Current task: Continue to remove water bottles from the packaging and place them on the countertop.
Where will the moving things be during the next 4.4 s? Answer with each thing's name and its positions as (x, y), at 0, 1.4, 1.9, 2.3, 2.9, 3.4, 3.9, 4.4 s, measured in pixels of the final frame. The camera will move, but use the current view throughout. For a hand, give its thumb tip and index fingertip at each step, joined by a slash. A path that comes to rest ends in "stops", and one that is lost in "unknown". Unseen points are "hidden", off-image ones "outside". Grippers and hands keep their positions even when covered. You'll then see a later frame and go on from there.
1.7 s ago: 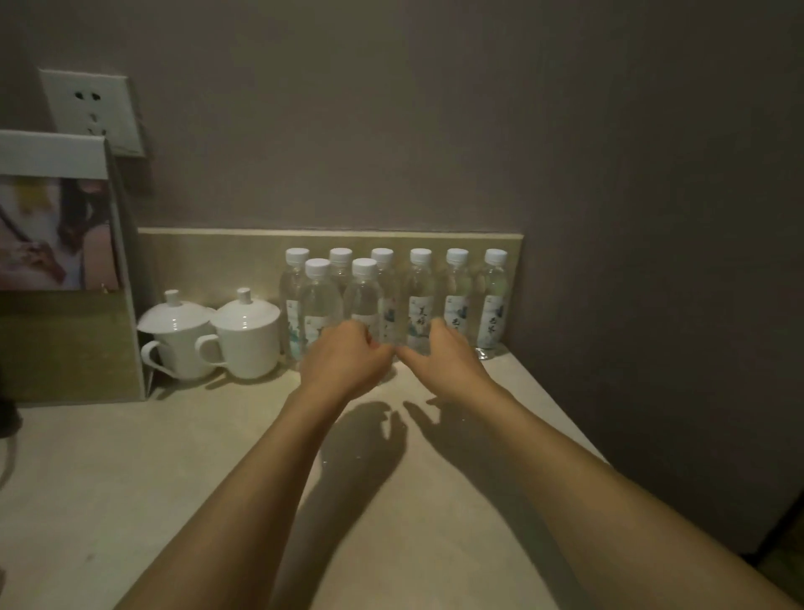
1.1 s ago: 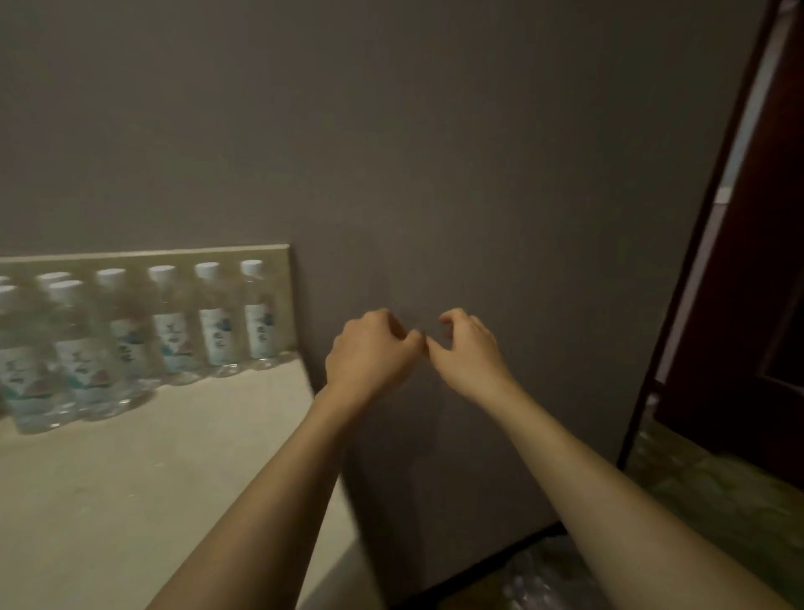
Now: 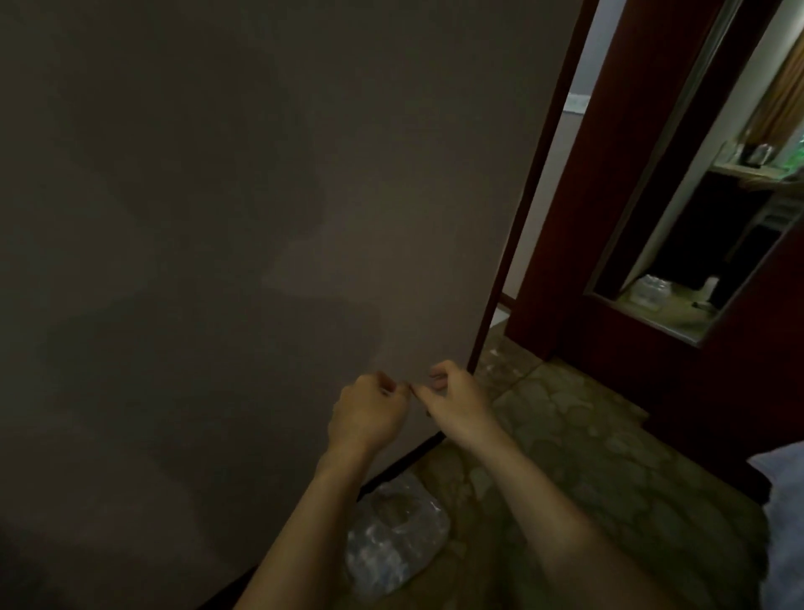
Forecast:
left hand: (408, 377)/(403, 391) (423, 468)/(426, 473) (409, 491)/(412, 494) (407, 515)/(404, 517) (398, 516)/(378, 515) (383, 524)/(377, 532) (381, 528)/(376, 535) (385, 524)/(371, 530)
right hand: (405, 380)/(423, 372) (438, 461)/(440, 461) (415, 486)/(415, 485) (405, 511)/(403, 514) (390, 515)/(386, 517) (390, 537)/(387, 534) (387, 543)/(388, 546) (374, 532)/(376, 541)

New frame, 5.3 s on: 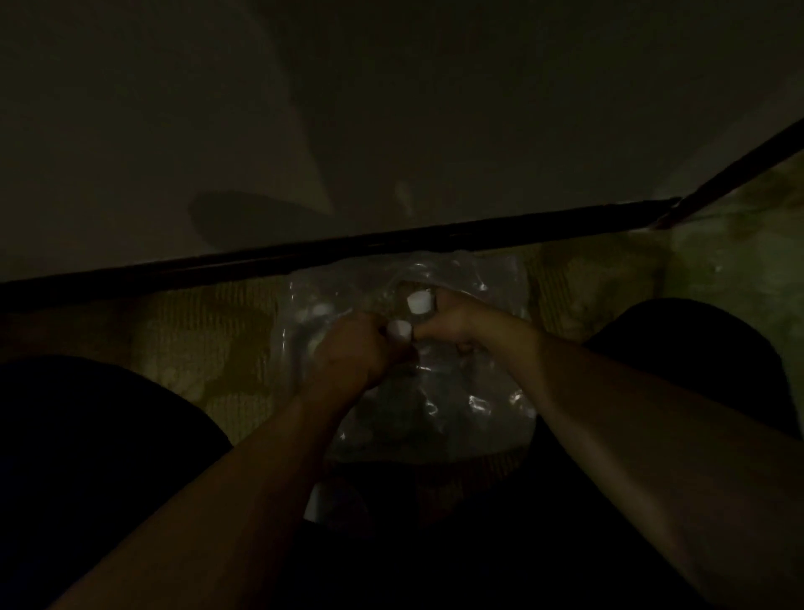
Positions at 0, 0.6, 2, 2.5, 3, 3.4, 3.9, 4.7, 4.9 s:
clear water bottle with white cap: (377, 356) (397, 300) (353, 308) hidden hidden hidden hidden hidden hidden
clear water bottle with white cap: (436, 340) (444, 324) (439, 243) hidden hidden hidden hidden hidden hidden
left hand: (413, 334)/(403, 338) (418, 267)/(404, 240) (293, 151)/(365, 190) unknown
right hand: (401, 332)/(406, 302) (414, 315)/(425, 279) (420, 160)/(434, 154) unknown

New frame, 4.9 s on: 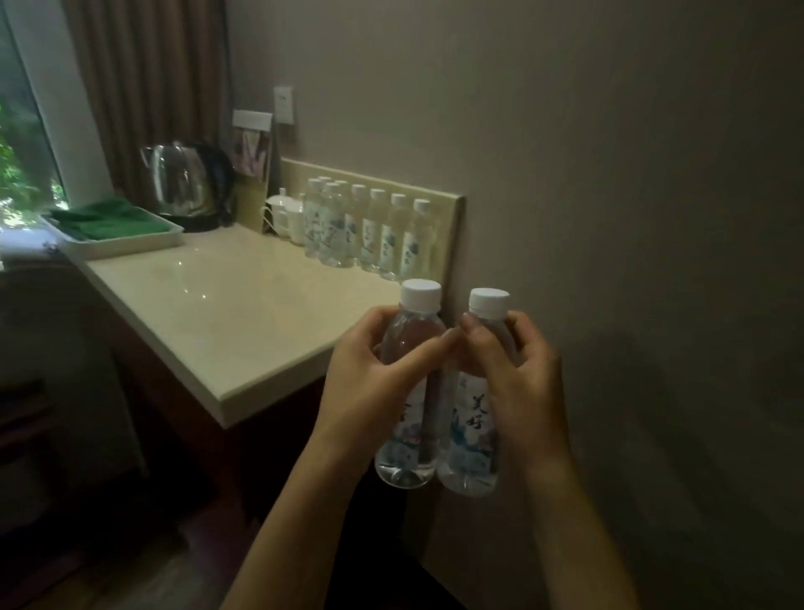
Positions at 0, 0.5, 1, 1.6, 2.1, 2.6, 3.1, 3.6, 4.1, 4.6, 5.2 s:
clear water bottle with white cap: (411, 387) (277, 287) (273, 256) (267, 252) (284, 263) (309, 253) (325, 240) (332, 241) (349, 236) (354, 233) (356, 231)
clear water bottle with white cap: (476, 395) (331, 296) (314, 262) (294, 253) (304, 262) (332, 257) (348, 248) (354, 248) (365, 240) (371, 237) (376, 238)
left hand: (466, 341)/(436, 318) (298, 238)/(294, 218) (292, 222)/(295, 208) (280, 241)/(286, 215) (281, 293)/(288, 259) (306, 279)/(307, 259) (324, 267)/(324, 251) (326, 265)/(325, 254) (344, 256)/(337, 253) stops
right hand: (465, 322)/(467, 323) (318, 243)/(321, 235) (307, 226)/(314, 221) (282, 223)/(309, 228) (289, 276)/(307, 263) (310, 268)/(338, 261) (327, 255)/(358, 254) (330, 270)/(358, 266) (345, 259)/(371, 258) (351, 256)/(376, 256) (355, 259)/(384, 257)

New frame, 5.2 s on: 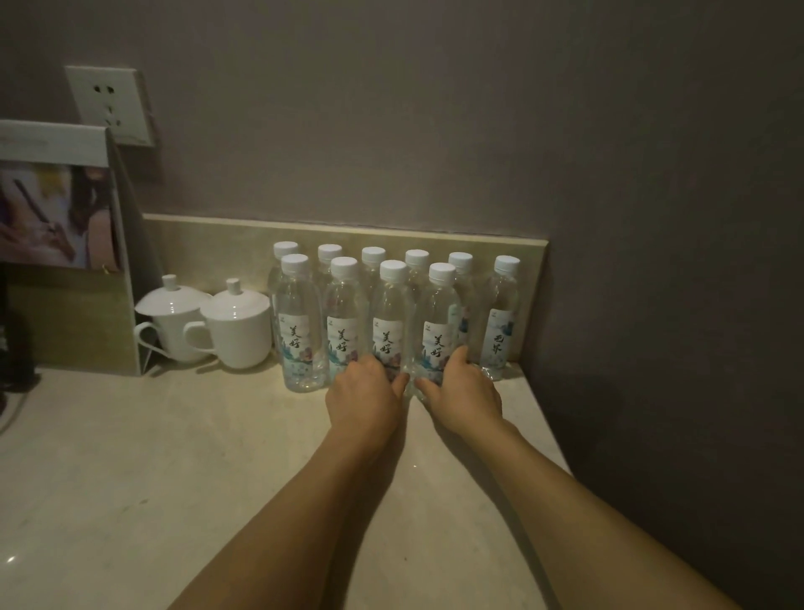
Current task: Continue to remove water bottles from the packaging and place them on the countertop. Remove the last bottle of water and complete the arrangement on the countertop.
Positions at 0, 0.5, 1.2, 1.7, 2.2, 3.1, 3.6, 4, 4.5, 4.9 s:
left hand: (404, 367)/(374, 367) (404, 368)/(374, 365) (400, 377)/(370, 368) (400, 377)/(371, 367) (390, 382)/(375, 377) (534, 355)/(520, 367) outside outside outside outside
right hand: (420, 374)/(456, 353) (419, 374)/(452, 368) (421, 374)/(453, 370) (421, 376)/(453, 369) (420, 382)/(451, 375) (552, 363)/(570, 353) outside outside outside outside

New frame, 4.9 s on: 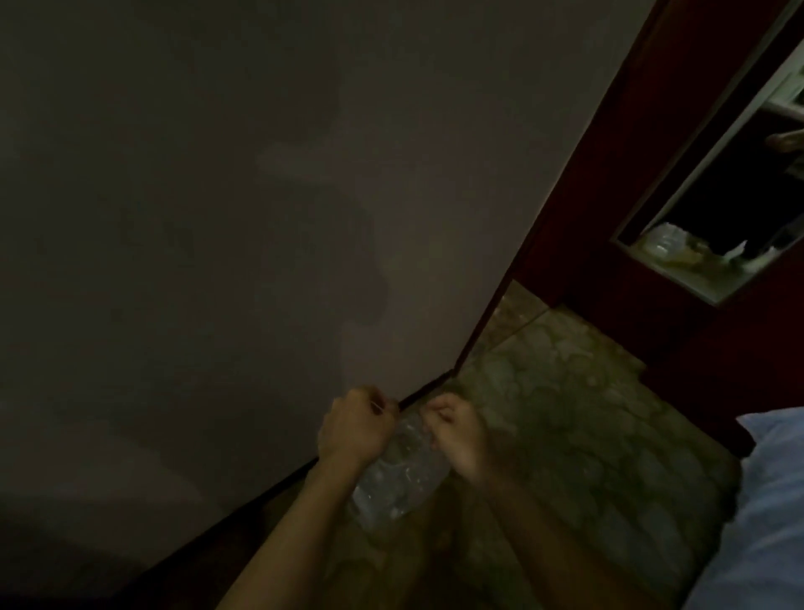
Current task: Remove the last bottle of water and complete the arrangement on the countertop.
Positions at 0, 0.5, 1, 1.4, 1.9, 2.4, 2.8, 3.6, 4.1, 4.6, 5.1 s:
clear water bottle with white cap: hidden hidden (355, 497) (355, 497) (355, 497) (355, 497) (358, 495) (367, 489) (369, 477) (373, 457) (389, 439)
clear water bottle with white cap: hidden hidden (374, 473) (374, 473) (374, 473) hidden hidden (394, 453) (401, 443) (412, 433) (434, 418)
left hand: (396, 396)/(393, 413) (394, 431)/(400, 438) (409, 455)/(411, 457) (384, 467)/(383, 469) (395, 445)/(395, 448) (379, 467)/(367, 465) (369, 465)/(361, 466) (378, 471)/(372, 467) (384, 455)/(376, 453) (389, 446)/(376, 440) (393, 421)/(386, 417)
right hand: (420, 410)/(421, 413) (427, 425)/(423, 427) (426, 436)/(424, 436) (401, 449)/(397, 451) (395, 447)/(387, 451) (372, 455)/(373, 464) (371, 463)/(374, 466) (383, 465)/(377, 458) (397, 459)/(383, 437) (395, 443)/(397, 420) (421, 422)/(425, 430)

